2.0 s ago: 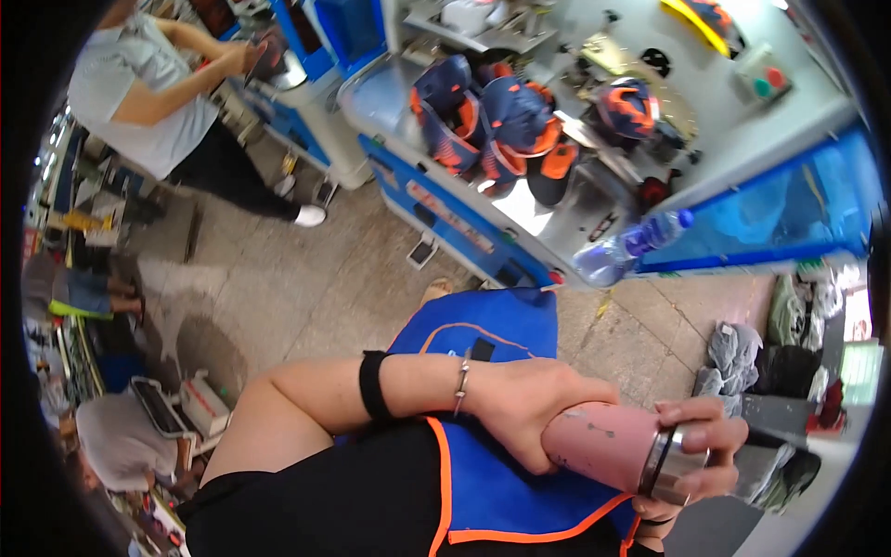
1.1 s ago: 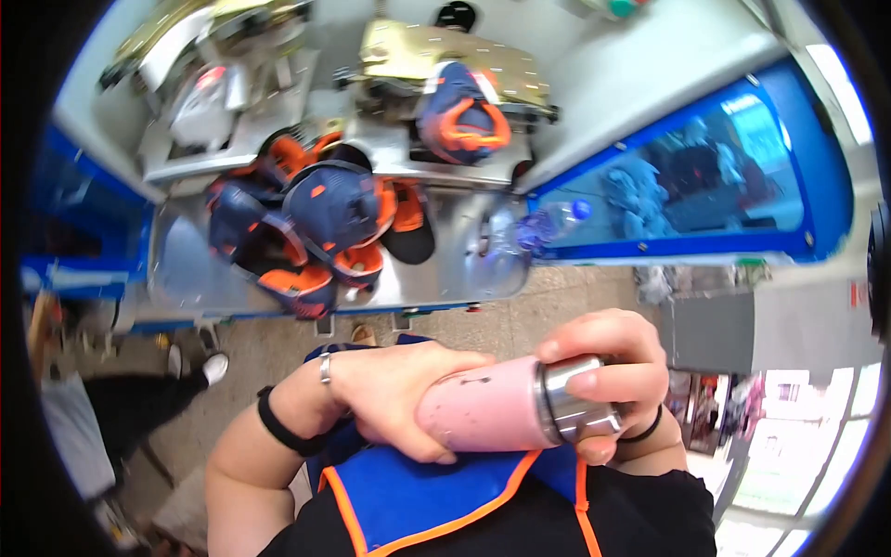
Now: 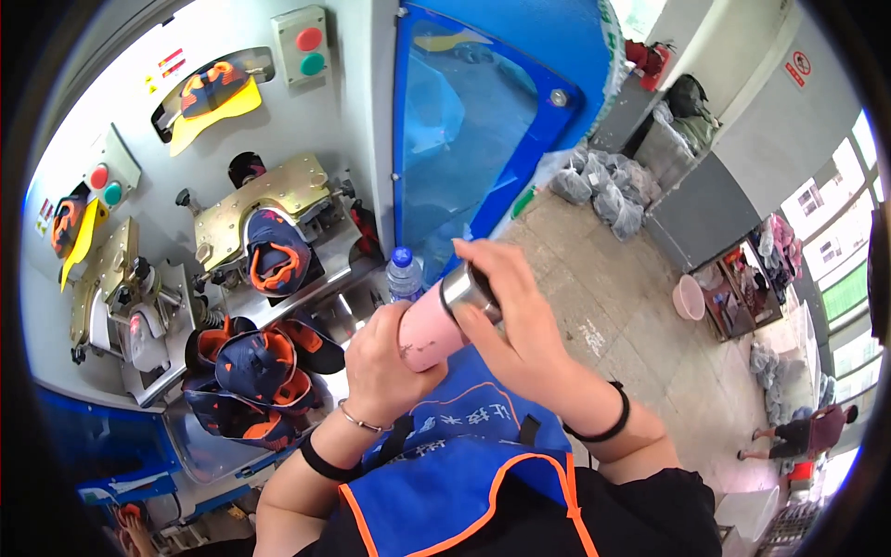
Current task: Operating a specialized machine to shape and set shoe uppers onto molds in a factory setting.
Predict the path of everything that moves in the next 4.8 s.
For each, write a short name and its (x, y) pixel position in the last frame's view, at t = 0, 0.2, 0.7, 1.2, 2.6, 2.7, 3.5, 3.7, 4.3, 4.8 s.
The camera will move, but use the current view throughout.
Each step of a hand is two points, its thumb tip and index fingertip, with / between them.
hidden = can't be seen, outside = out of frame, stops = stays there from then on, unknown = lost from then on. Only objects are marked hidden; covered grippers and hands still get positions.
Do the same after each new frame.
pink thermos with steel lid: (443, 319) (427, 399) (365, 374) (369, 400) (389, 251) (389, 250) (411, 247) stops
clear plastic water bottle: (404, 278) (404, 278) (404, 278) (404, 278) (402, 297) (401, 297) (424, 278) stops
navy and orange shoe upper: (277, 253) (277, 253) (277, 253) (277, 253) (277, 253) (277, 253) (280, 250) (312, 266) (193, 445) (191, 441)
navy and orange shoe upper: (220, 411) (220, 411) (220, 411) (220, 411) (220, 411) (220, 411) (220, 411) (220, 411) (220, 411) (191, 417)
left hand: (439, 354)/(412, 308) (420, 448)/(437, 379) (372, 386)/(349, 355) (388, 436)/(380, 386) (395, 283)/(380, 240) (388, 289)/(375, 245) (283, 453)/(283, 446) (256, 464)/(258, 460) (234, 490)/(233, 484) (216, 489)/(191, 475)
right hand: (473, 305)/(469, 245) (483, 414)/(436, 359) (390, 351)/(397, 306) (371, 408)/(353, 341) (408, 293)/(404, 267) (408, 289)/(401, 263) (298, 304)/(291, 277) (319, 321)/(323, 306) (206, 486)/(197, 467) (183, 429)/(182, 417)

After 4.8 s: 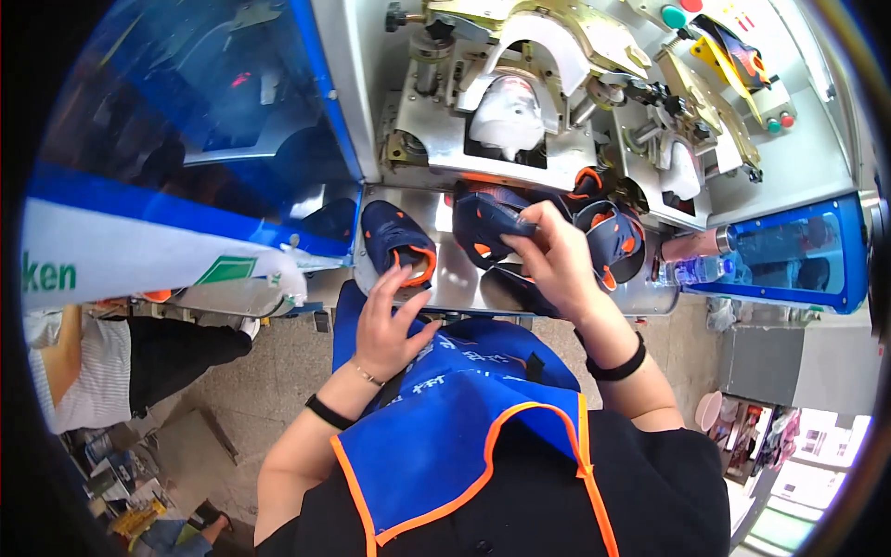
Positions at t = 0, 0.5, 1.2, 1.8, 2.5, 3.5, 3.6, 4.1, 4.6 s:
navy and orange shoe upper: (494, 227) (471, 246) (667, 277) (654, 275) stops
navy and orange shoe upper: outside outside outside outside (527, 148) (511, 107) (510, 105) (509, 114) (505, 119)
navy and orange shoe upper: (515, 290) (515, 290) (542, 290) (554, 295) hidden (532, 286) stops
left hand: (431, 322)/(427, 291) (442, 307)/(432, 290) (577, 307)/(582, 293) (597, 277)/(591, 268) (497, 206)/(510, 191) (484, 144)/(499, 141) (481, 145)/(496, 142) (474, 152)/(494, 154) (458, 158)/(472, 156)
right hand: (510, 241)/(523, 228) (479, 321)/(477, 291) (655, 313)/(670, 309) (686, 133)/(693, 132) (527, 211)/(541, 189) (499, 143)/(502, 110) (497, 144)/(503, 111) (486, 156)/(499, 120) (488, 176)/(499, 129)

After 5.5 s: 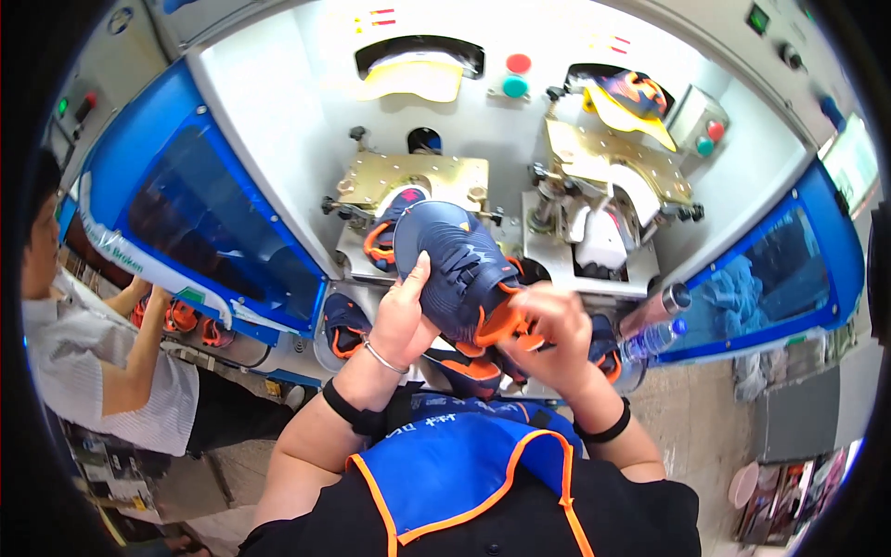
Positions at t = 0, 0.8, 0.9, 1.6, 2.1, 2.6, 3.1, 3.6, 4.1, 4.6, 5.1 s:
navy and orange shoe upper: (457, 272) (406, 67) (403, 68) (414, 64) stops
navy and orange shoe upper: (633, 93) (633, 93) (633, 93) (623, 90) (621, 164) (614, 275) (599, 240) (602, 236) (600, 239) (599, 239) (604, 249)
left hand: (426, 255)/(455, 245) (306, 312)/(331, 309) (307, 314)/(331, 311) (346, 318)/(373, 322) (477, 348)/(497, 352) (601, 306)/(609, 300) (590, 267)/(596, 274) (589, 266)/(594, 277) (580, 264)/(586, 281) (573, 267)/(581, 281) (514, 356)/(518, 366)
right hand: (497, 335)/(522, 291) (400, 72)/(413, 54) (396, 71)/(411, 51) (623, 82)/(648, 78) (631, 206)/(641, 201) (627, 322)/(637, 309) (599, 259)/(604, 243) (599, 257)/(603, 242) (594, 264)/(601, 241) (585, 267)/(595, 239) (549, 342)/(543, 335)

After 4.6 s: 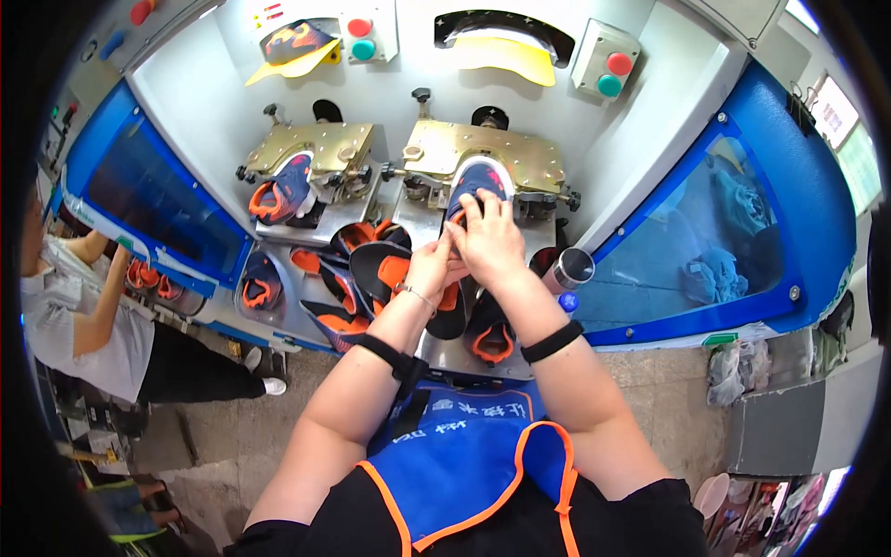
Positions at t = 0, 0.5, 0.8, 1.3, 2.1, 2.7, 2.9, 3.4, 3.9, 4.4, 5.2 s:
navy and orange shoe upper: (386, 270) (392, 275) (397, 275) (392, 220) (503, 36) stops
navy and orange shoe upper: (448, 309) (448, 309) (448, 309) (448, 309) (448, 309) (448, 309) (448, 309) (438, 313) (444, 327) (411, 333) (251, 285)
navy and orange shoe upper: (337, 326) (337, 326) (337, 326) (337, 326) (337, 326) (337, 326) (337, 326) (337, 326) (337, 326) (360, 319) (358, 309)
navy and orange shoe upper: (327, 274) (327, 274) (327, 274) (327, 274) (327, 274) (327, 274) (327, 274) (327, 274) (327, 274) (340, 277) (295, 270)
left hand: (446, 225)/(462, 242) (380, 314)/(387, 325) (382, 322)/(395, 320) (353, 243)/(386, 230) (303, 286)/(323, 292) (342, 305)/(351, 314) (358, 326)/(368, 332) (375, 380)/(384, 385) (312, 407)/(322, 402) (350, 306)/(357, 306) (244, 279)/(260, 270)
right hand: (451, 224)/(467, 195) (432, 306)/(427, 298) (437, 289)/(427, 290) (416, 286)/(418, 266) (564, 79)/(575, 87) (404, 366)/(411, 359) (449, 414)/(457, 401) (451, 317)/(463, 308) (470, 332)/(473, 304) (450, 342)/(448, 318) (295, 320)/(278, 294)

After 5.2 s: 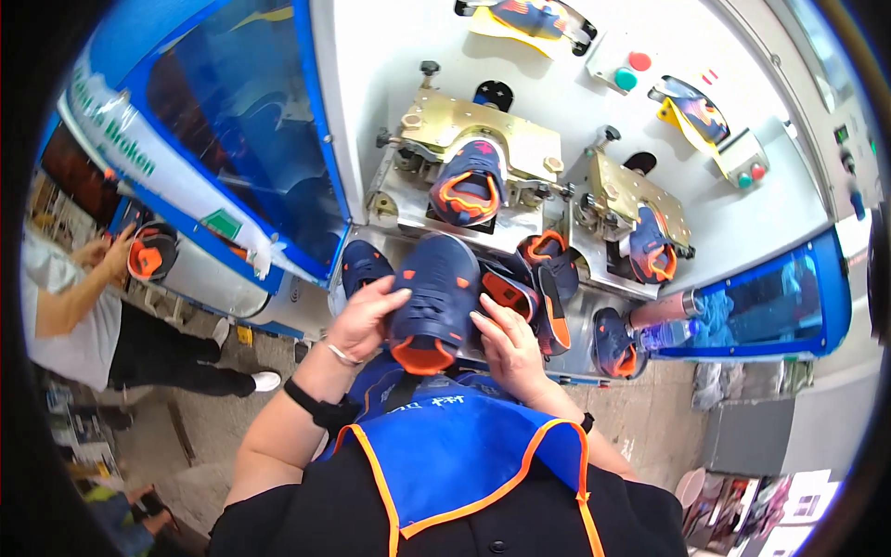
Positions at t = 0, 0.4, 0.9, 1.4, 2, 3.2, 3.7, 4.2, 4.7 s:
navy and orange shoe upper: (433, 302) (347, 306) (358, 355) (344, 348) (362, 349) (358, 371) stops
left hand: (407, 290)/(422, 277) (337, 272)/(367, 294) (381, 288)/(386, 330) (365, 298)/(375, 339) (393, 305)/(397, 344) (386, 325)/(391, 362) stops
right hand: (482, 343)/(474, 315) (506, 338)/(501, 329) (542, 140)/(547, 131) (598, 46)/(634, 37) (518, 16)/(538, 17) (510, 32)/(553, 13) stops

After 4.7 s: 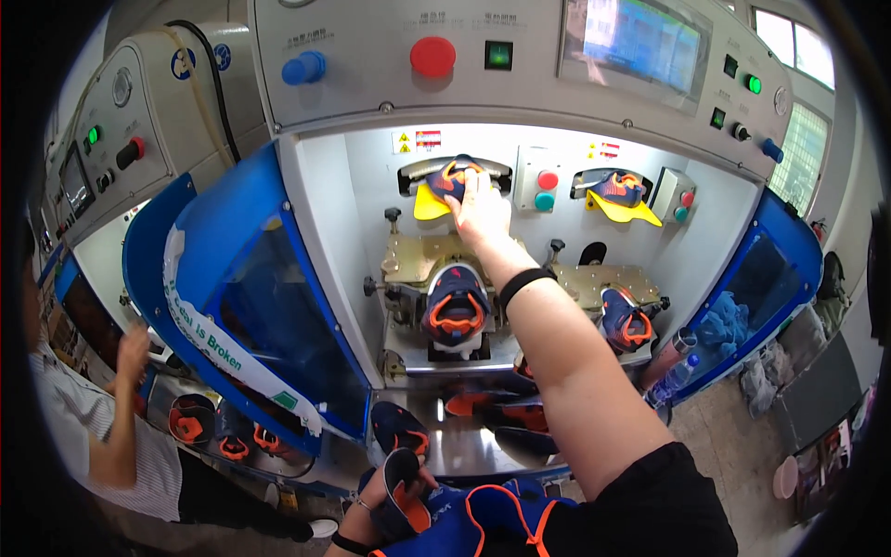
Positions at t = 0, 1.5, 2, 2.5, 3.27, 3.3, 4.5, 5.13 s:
navy and orange shoe upper: (455, 304) (445, 458) (642, 421) (637, 413) (632, 403) (630, 402) (624, 395) (624, 395)
navy and orange shoe upper: (454, 178) (389, 419) (393, 410) (424, 414) (420, 412) (421, 411) (473, 389) (461, 318)
navy and orange shoe upper: (402, 494) (362, 488) (365, 468) (383, 470) (382, 467) (382, 468) (445, 465) (445, 377)
left hand: (419, 458)/(434, 484) (358, 446)/(363, 452) (379, 436)/(386, 440) (387, 440)/(397, 440) (379, 442)/(393, 437) (380, 439)/(395, 434) (436, 412)/(453, 415) (432, 353)/(446, 353)
right hand: (450, 201)/(473, 171) (470, 465)/(455, 451) (673, 409)/(662, 413) (674, 406)/(670, 409) (661, 413)/(666, 410) (656, 414)/(661, 412) (473, 326)/(479, 328) (449, 357)/(446, 328)

